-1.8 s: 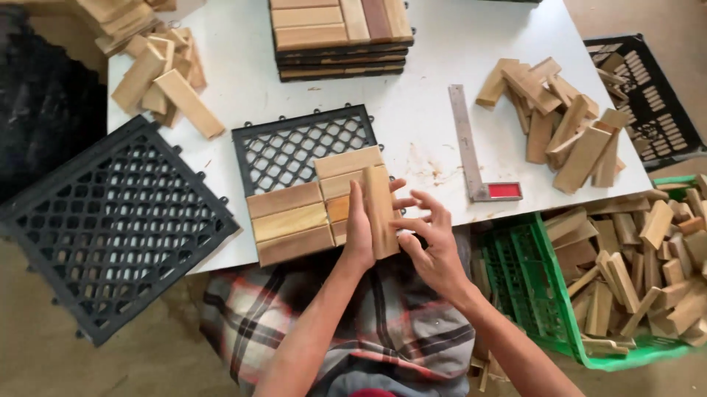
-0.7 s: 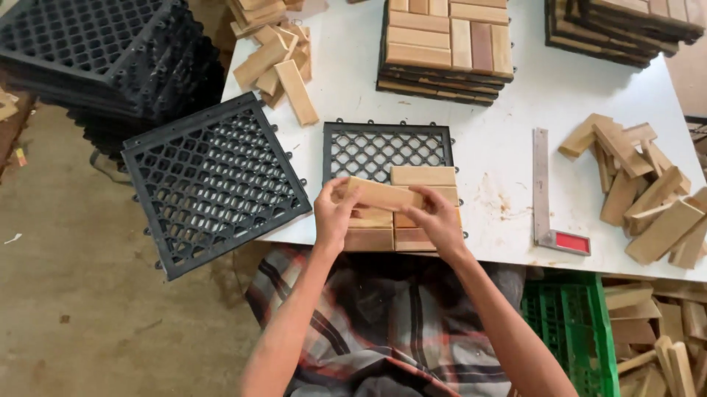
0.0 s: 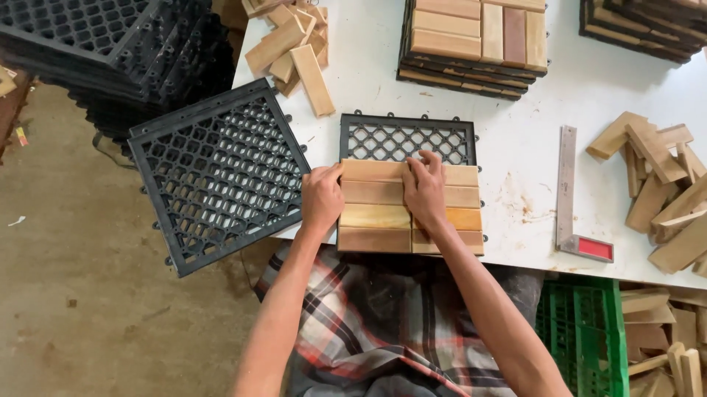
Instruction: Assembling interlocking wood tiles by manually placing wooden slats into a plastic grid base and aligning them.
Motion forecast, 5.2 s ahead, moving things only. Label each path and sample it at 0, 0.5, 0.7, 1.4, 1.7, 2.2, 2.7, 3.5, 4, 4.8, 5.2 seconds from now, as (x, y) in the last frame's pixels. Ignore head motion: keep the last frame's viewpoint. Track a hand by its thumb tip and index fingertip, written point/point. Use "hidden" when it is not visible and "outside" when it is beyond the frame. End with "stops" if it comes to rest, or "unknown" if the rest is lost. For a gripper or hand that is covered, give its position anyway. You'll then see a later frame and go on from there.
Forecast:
pale wooden slat: hidden hidden hidden hidden hidden hidden hidden (629, 212) (528, 197) (462, 203) (462, 166)
left hand: (333, 181)/(345, 166) (369, 190)/(358, 167) (400, 202)/(404, 177) (409, 202)/(408, 171) (409, 200)/(414, 169) (419, 204)/(418, 168) (406, 195)/(407, 171) (421, 205)/(416, 170) (418, 213)/(418, 183) (435, 191)/(430, 185) (426, 170)/(423, 160)
right hand: (405, 170)/(407, 160) (411, 171)/(405, 158) (410, 174)/(407, 160) (440, 185)/(440, 167) (476, 203)/(480, 182) outside (610, 194)/(676, 192) (596, 222)/(633, 209) (529, 200)/(515, 197) (473, 218)/(487, 192) (472, 176)/(490, 162)

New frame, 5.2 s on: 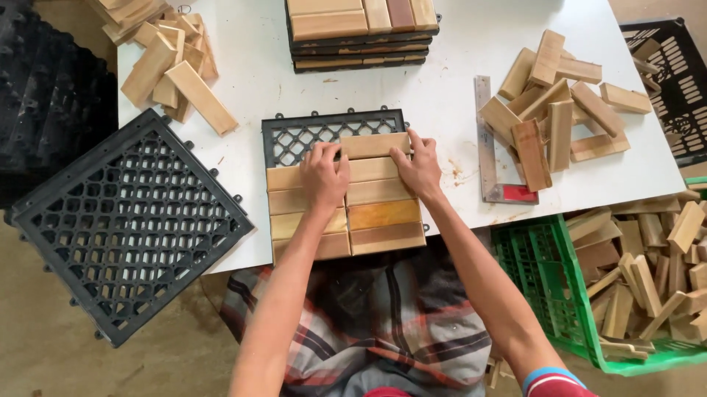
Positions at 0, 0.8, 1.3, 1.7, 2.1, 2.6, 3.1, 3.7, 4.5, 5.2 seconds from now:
reddish-brown wooden slat: (531, 156) (531, 156) (534, 151) (493, 168) (398, 165) (360, 164) (357, 164) (377, 117) (368, 128) (372, 131)
left hand: (345, 157)/(341, 148) (329, 173)/(336, 154) (331, 174)/(339, 159) (333, 173)/(339, 160) (371, 176)/(359, 161) (352, 168)/(349, 170) (352, 167)/(348, 174) (339, 157)/(329, 143) (337, 165)/(339, 148) (338, 168)/(341, 149)
right hand: (392, 150)/(408, 131) (418, 155)/(412, 143) (514, 169)/(548, 148) (517, 171)/(489, 179) (424, 157)/(399, 160) (365, 174)/(361, 162) (349, 189)/(369, 156) (386, 140)/(388, 105) (393, 136)/(392, 120) (499, 145)/(528, 123)

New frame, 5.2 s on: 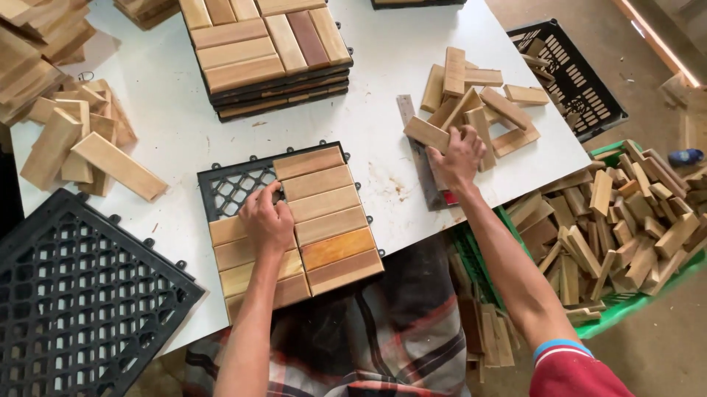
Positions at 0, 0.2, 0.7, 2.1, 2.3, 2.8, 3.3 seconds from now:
tan wooden slat: (433, 137) (421, 143) (323, 223) (230, 205) (228, 207) (227, 207) (231, 225)
left hand: (281, 206)/(280, 186) (285, 203)/(280, 186) (286, 235)/(310, 197) (205, 211)/(198, 201) (197, 229)/(201, 211) (196, 228)/(204, 209) (189, 237)/(200, 231)
right hand: (430, 151)/(450, 127) (416, 160)/(436, 146) (330, 241)/(334, 206) (256, 205)/(260, 178) (267, 202)/(260, 186) (263, 207)/(255, 190) (252, 231)/(255, 217)

